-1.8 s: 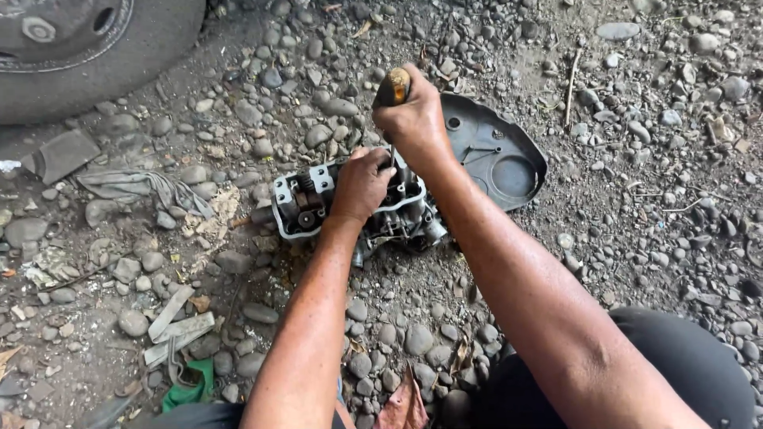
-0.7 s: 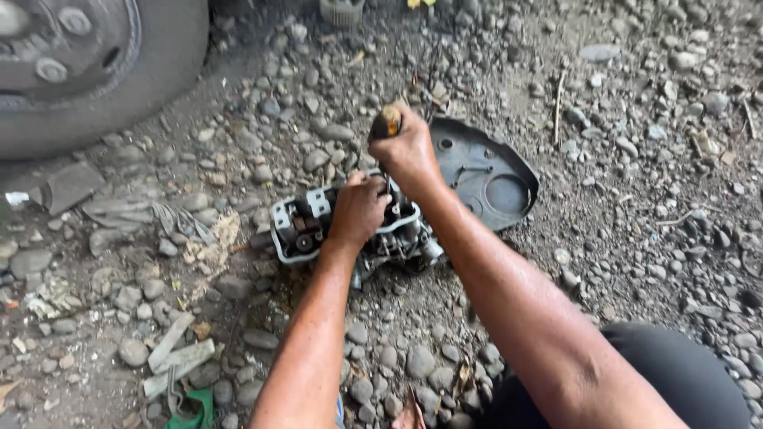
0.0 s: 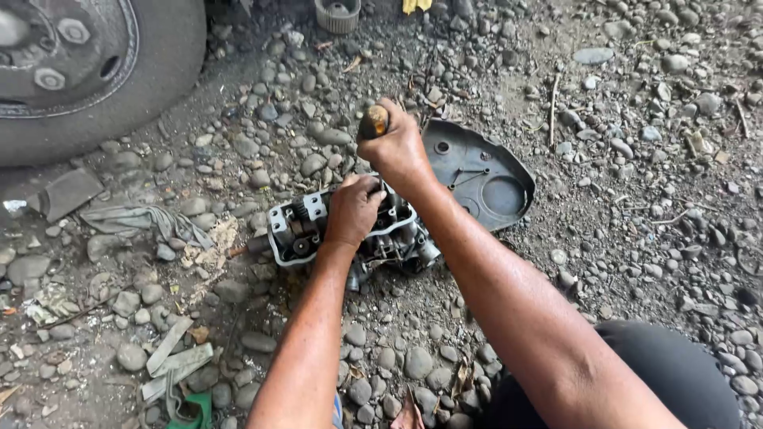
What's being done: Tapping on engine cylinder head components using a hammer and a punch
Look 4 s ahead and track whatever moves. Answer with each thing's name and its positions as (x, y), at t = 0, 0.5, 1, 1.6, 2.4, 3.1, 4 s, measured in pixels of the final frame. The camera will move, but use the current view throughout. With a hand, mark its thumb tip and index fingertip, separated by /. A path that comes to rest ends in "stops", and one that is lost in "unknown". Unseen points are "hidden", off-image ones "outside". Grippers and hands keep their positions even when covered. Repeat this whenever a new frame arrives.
large screwdriver with orange and black handle: (374, 129) (370, 131) (369, 134) (363, 131) (379, 151) (449, 204) (411, 244)
left hand: (383, 190)/(383, 182) (387, 193)/(381, 183) (382, 188)/(379, 171) (377, 183)/(378, 175) (385, 185)/(380, 184) (363, 186)/(364, 182) (371, 208)/(373, 198)
right hand: (360, 150)/(364, 133) (359, 154)/(359, 133) (358, 157)/(356, 133) (348, 152)/(352, 132) (359, 187)/(370, 157) (484, 233)/(449, 192) (423, 281)/(407, 245)

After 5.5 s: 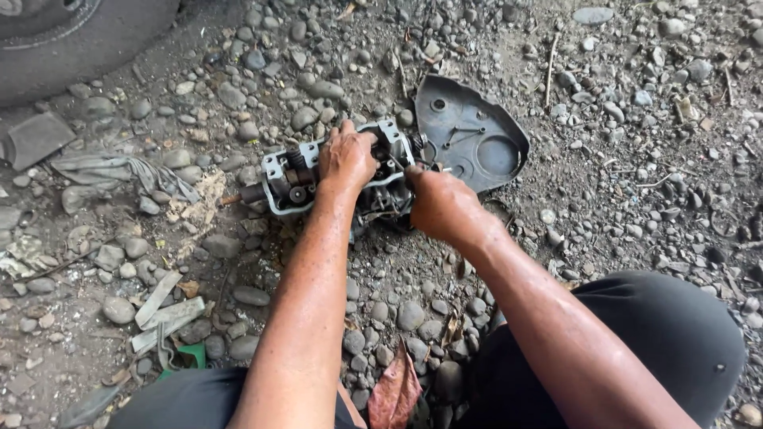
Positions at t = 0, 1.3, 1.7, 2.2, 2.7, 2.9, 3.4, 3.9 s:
large screwdriver with orange and black handle: (412, 175) (407, 186) (406, 194) (402, 182) (406, 177) (407, 184) (406, 196) (404, 197)
left hand: (378, 163)/(375, 143) (376, 164)/(376, 149) (362, 156)/(376, 150) stops
right hand: (417, 205)/(404, 181) (421, 220)/(403, 194) (416, 228)/(403, 202) (398, 214)/(398, 197) (404, 209)/(406, 197) (415, 217)/(404, 200) (416, 231)/(406, 196) (405, 223)/(402, 199)

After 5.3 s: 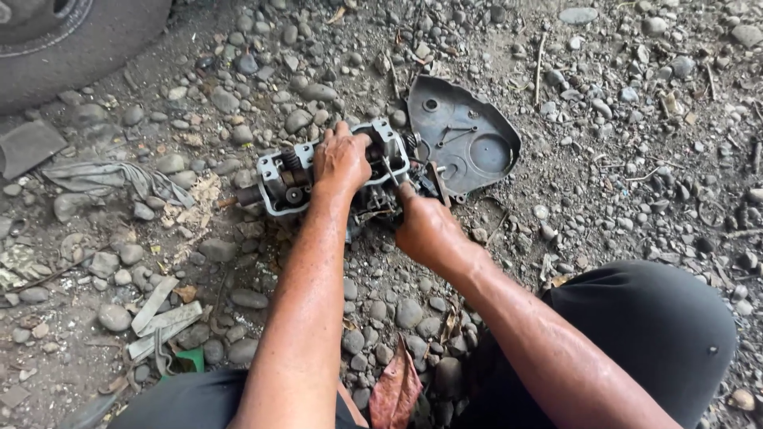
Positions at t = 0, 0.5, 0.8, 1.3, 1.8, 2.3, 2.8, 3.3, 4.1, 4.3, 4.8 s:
large screwdriver with orange and black handle: (402, 191) (400, 191) (398, 188) (416, 148) (433, 96) (408, 108) (419, 112) (414, 111) (409, 110) (407, 111) (417, 107)
left hand: (358, 150)/(371, 148) (359, 150)/(371, 148) (357, 155)/(370, 151) (314, 138)/(322, 113) (248, 228)/(240, 185) (248, 207)/(253, 209) (247, 220)/(245, 221) (242, 224)/(244, 224) (240, 222)/(237, 224) (248, 223)/(246, 215) (242, 224)/(242, 219)
right hand: (399, 230)/(392, 204) (395, 220)/(386, 195) (392, 223)/(382, 195) (399, 183)/(406, 142) (420, 130)/(436, 111) (393, 138)/(403, 124) (405, 141)/(410, 132) (397, 142)/(401, 135) (401, 141)/(408, 142) (401, 139)/(407, 142) (401, 141)/(413, 133)

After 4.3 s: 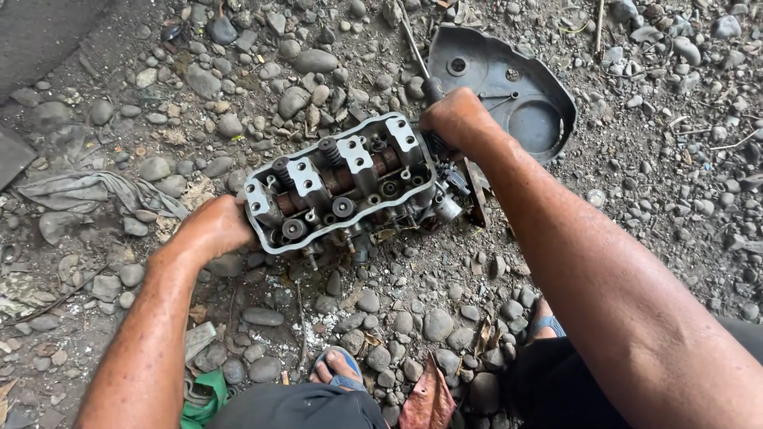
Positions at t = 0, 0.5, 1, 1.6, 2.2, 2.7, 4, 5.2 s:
large screwdriver with orange and black handle: (429, 86) (444, 88) (413, 123) (401, 212) (404, 244) (396, 250) (393, 183) (403, 57)
left hand: (247, 247)/(244, 233) (241, 245)/(242, 234) (234, 249)/(245, 222) (300, 141)/(290, 142) (302, 152)/(299, 157) (301, 148)/(301, 151) (320, 181)/(324, 158) (386, 128)/(368, 136)
right hand: (423, 125)/(429, 126) (424, 138)/(438, 122) (447, 143)/(415, 119) (427, 251)/(403, 211) (424, 286)/(403, 236) (416, 300)/(395, 243) (391, 215)/(384, 192) (368, 115)/(376, 100)

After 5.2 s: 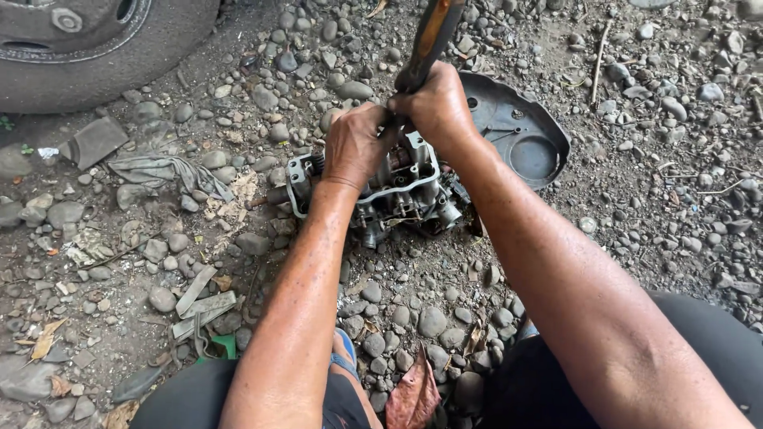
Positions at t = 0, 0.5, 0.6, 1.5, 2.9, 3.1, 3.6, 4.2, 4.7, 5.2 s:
large screwdriver with orange and black handle: (417, 69) (384, 80) (375, 86) (367, 99) (361, 94) (375, 95) (376, 88) (364, 87) (363, 77) (349, 75)
left hand: (402, 124)/(388, 129) (347, 142)/(368, 130) (346, 159)/(358, 151) (366, 154)/(366, 150) (366, 150)/(368, 156) (364, 152)/(367, 156) (365, 154)/(368, 156) (367, 155)/(371, 158) (294, 148)/(284, 157) (311, 153)/(292, 168)
right hand: (389, 108)/(395, 97) (359, 116)/(364, 110) (349, 117)/(354, 112) (354, 142)/(363, 145) (360, 143)/(358, 142) (362, 137)/(360, 136) (361, 136)/(361, 136) (358, 144)/(360, 140) (358, 133)/(361, 129) (347, 137)/(351, 127)

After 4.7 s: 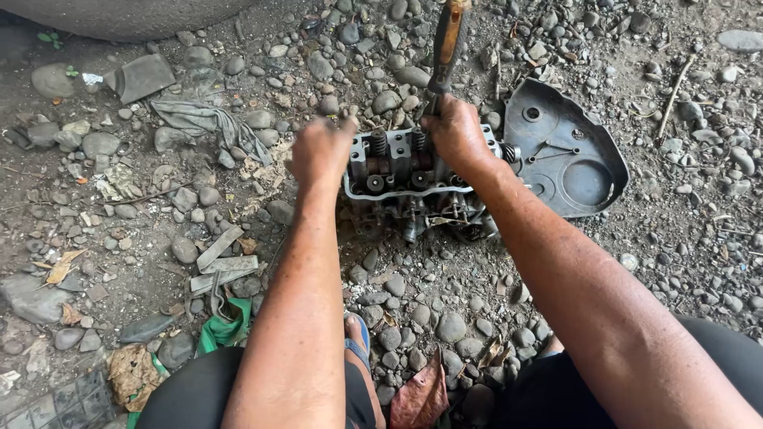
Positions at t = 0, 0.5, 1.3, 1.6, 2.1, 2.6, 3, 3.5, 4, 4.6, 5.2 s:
large screwdriver with orange and black handle: (442, 66) (427, 60) (440, 50) (435, 46) (427, 51) (421, 50) (414, 56) (407, 66) (412, 73) (410, 76) (429, 91)
left hand: (359, 125)/(343, 133) (374, 134)/(347, 145) (451, 62)/(436, 25) (449, 47)/(439, 15) (436, 49)/(433, 40) (430, 52)/(423, 34) (424, 62)/(419, 49) (418, 76)/(407, 55) (421, 88)/(413, 55) (422, 92)/(410, 59) (471, 90)/(454, 67)
right hand: (423, 123)/(426, 119) (410, 125)/(415, 115) (421, 111)/(414, 104) (423, 114)/(414, 103) (424, 111)/(414, 106) (418, 113)/(411, 107) (411, 119)/(406, 114) (407, 132)/(413, 129) (409, 135)/(405, 125) (407, 132)/(406, 124) (410, 142)/(415, 141)

